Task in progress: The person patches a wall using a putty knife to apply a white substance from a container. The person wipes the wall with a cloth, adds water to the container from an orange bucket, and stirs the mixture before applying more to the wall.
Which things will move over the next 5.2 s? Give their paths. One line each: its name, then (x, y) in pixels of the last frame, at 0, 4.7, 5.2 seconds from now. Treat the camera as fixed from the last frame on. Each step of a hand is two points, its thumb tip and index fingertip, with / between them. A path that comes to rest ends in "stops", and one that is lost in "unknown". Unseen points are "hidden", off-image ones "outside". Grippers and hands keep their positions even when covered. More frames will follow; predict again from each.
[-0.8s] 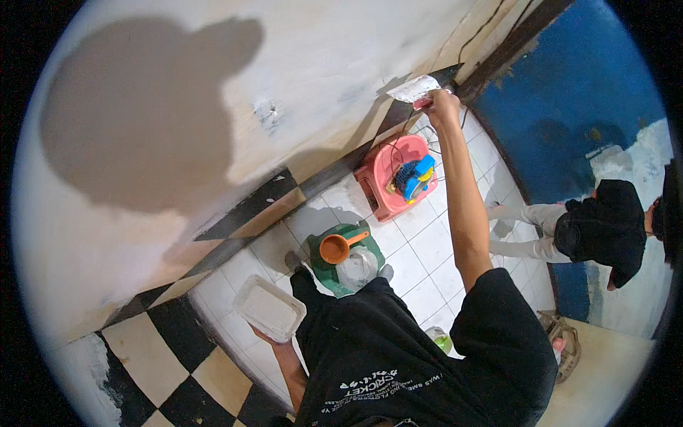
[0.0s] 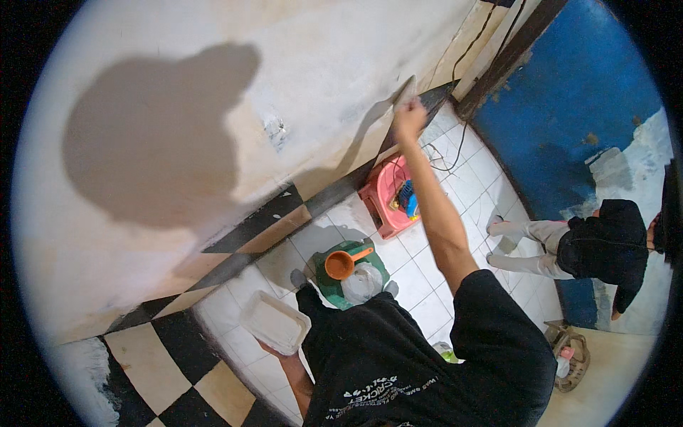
wide red putty knife: (406, 94) (373, 98) (370, 113)
right hand: (404, 104)/(404, 103) (368, 117)/(380, 99) (390, 99)/(386, 96)

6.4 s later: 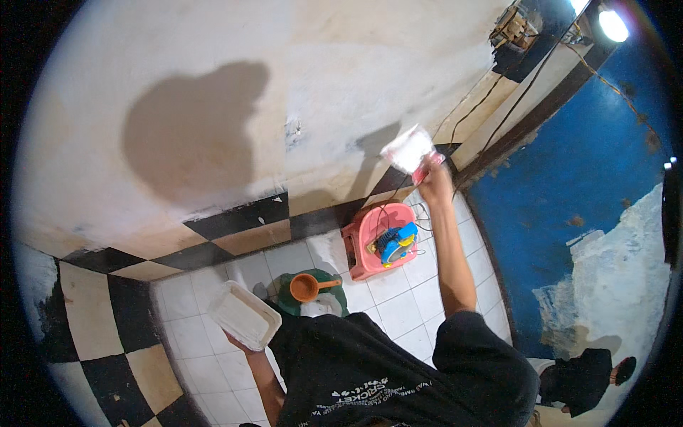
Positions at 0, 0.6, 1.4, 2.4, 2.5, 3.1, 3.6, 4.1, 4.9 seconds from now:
wide red putty knife: (411, 153) (353, 154) (362, 172) (345, 184) (349, 184) (334, 188) (399, 133) (385, 163) (347, 180)
white rectangular plastic container: (244, 316) hidden hidden hidden hidden hidden (284, 329) (293, 331) (292, 330)
right hand: (430, 155)/(428, 152) (345, 173)/(347, 157) (362, 187)/(362, 173) (347, 198)/(349, 180) (351, 198)/(354, 179) (334, 205)/(338, 187) (393, 153)/(400, 135) (371, 183)/(383, 166) (340, 198)/(349, 181)

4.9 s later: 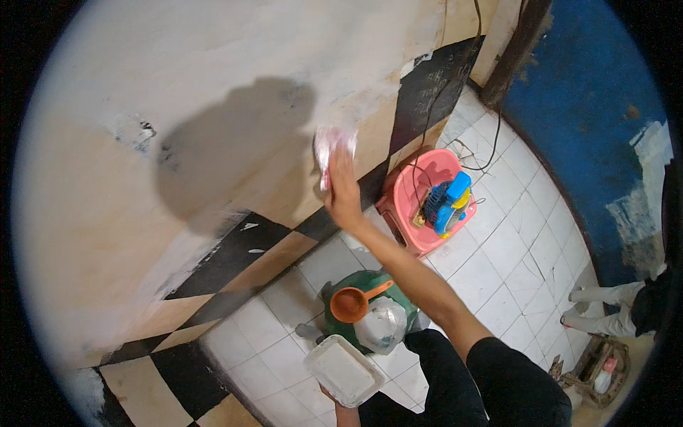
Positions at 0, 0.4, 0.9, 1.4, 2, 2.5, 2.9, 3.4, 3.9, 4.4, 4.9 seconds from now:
wide red putty knife: (335, 152) (410, 317) (523, 320) (465, 392) (403, 326) (383, 318) (388, 312) (383, 312) (390, 316) (395, 321) (365, 342)
white rectangular plastic container: (344, 370) (346, 385) (384, 407) outside (364, 406) (372, 389) (368, 381) (363, 381) (353, 372) (357, 344) (365, 346)
left hand: (317, 376)/(329, 355) (316, 392)/(331, 375) (343, 418)/(362, 400) outside (344, 413)/(352, 398) (348, 394)/(357, 381) (347, 386)/(356, 375) (343, 383)/(352, 372) (333, 375)/(341, 365) (335, 347)/(346, 337) (343, 348)/(356, 337)
right hand: (338, 183)/(336, 152) (429, 321)/(420, 312) (539, 319)/(530, 314) (480, 388)/(477, 387) (406, 325)/(407, 319) (390, 315)/(392, 315) (394, 307)/(394, 304) (387, 309)/(388, 307) (395, 312)/(395, 313) (401, 316)/(400, 316) (372, 352)/(374, 352)

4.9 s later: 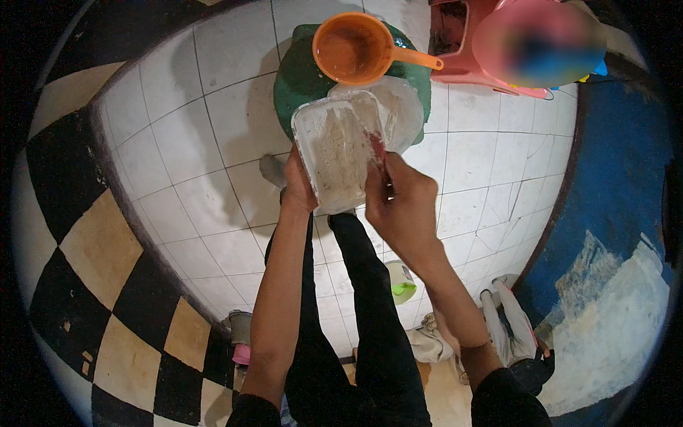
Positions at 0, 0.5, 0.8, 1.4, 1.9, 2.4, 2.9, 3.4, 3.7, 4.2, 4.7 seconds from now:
wide red putty knife: (368, 139) (374, 144) (403, 172) (381, 119) (384, 121) (410, 138) (369, 153) (362, 159) (390, 175) (418, 136) (388, 115)
white rectangular plastic container: (337, 151) (351, 152) (340, 163) (285, 215) (282, 204) (301, 154) (331, 159) (346, 168) (359, 177) (299, 182) (299, 199)
left hand: (295, 135)/(325, 126) (305, 135)/(332, 128) (293, 147)/(320, 135) (249, 207)/(271, 190) (245, 198)/(266, 180) (261, 146)/(284, 135) (285, 143)/(310, 132) (301, 151)/(329, 140) (314, 156)/(342, 147) (257, 177)/(283, 159) (259, 192)/(281, 176)
right hand: (373, 169)/(377, 170) (380, 177)/(383, 164) (423, 185)/(420, 183) (394, 116)/(396, 116) (397, 119)/(394, 119) (430, 139)/(422, 140) (370, 180)/(369, 163) (374, 191)/(376, 169) (393, 200)/(396, 180) (436, 136)/(435, 140) (403, 116)/(406, 120)

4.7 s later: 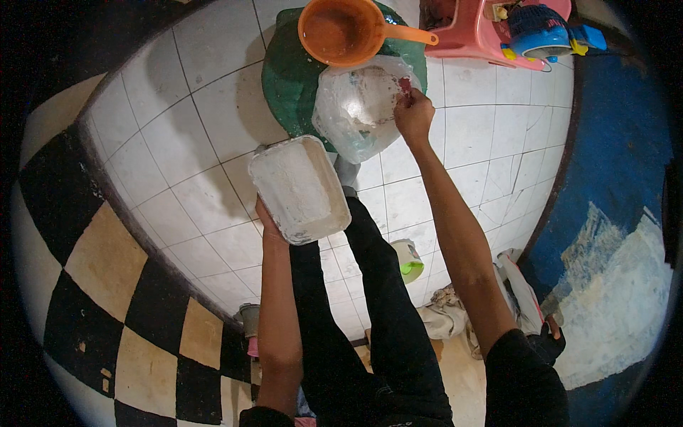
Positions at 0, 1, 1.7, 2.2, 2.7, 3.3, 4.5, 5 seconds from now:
wide red putty knife: (384, 95) (417, 125) (369, 153) (338, 156) (309, 160) (284, 111) (333, 87) (337, 97)
white rectangular plastic container: (299, 189) (314, 140) (334, 152) (299, 161) (274, 171) (257, 136) (292, 116) (298, 120)
orange water dipper with handle: (341, 30) (341, 30) (341, 30) (341, 30) (343, 32) (397, 14) outside outside
left hand: (257, 186)/(278, 167) (266, 138)/(294, 120) (284, 138)/(313, 120) (248, 162)/(272, 141) (232, 177)/(253, 154) (218, 154)/(237, 129) (228, 133)/(259, 96) (233, 131)/(264, 95)
right hand: (400, 95)/(404, 98) (443, 128)/(438, 134) (390, 167)/(396, 145) (441, 39)/(439, 35) (376, 27)/(390, 37) (452, 61)/(448, 81) (509, 134)/(489, 154) (510, 134)/(491, 152)

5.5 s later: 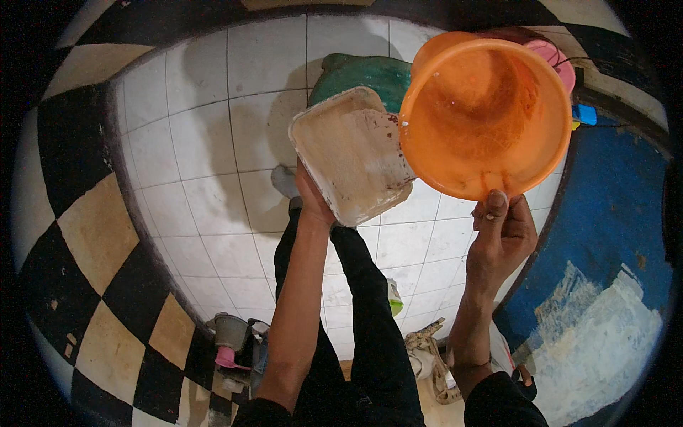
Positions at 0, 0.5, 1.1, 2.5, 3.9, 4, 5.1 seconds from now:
wide red putty knife: (381, 147) (379, 149) (378, 151) (395, 204) (401, 203) (400, 203) (354, 200)
white rectangular plastic container: (351, 156) (351, 156) (352, 157) (363, 182) (367, 183) (372, 180) (315, 197)
orange water dipper with handle: (486, 117) (487, 120) (488, 121) (446, 114) (444, 109) (455, 109) (398, 92)
left hand: (297, 148)/(326, 130) (295, 150)/(327, 128) (298, 149)/(328, 130) (319, 151)/(353, 143) (325, 152)/(351, 145) (328, 151)/(353, 145) (273, 181)/(303, 168)
right hand: (497, 191)/(485, 199) (497, 194)/(489, 196) (495, 198)/(489, 195) (464, 199)/(463, 195) (468, 193)/(461, 187) (480, 192)/(466, 188) (421, 102)/(427, 109)

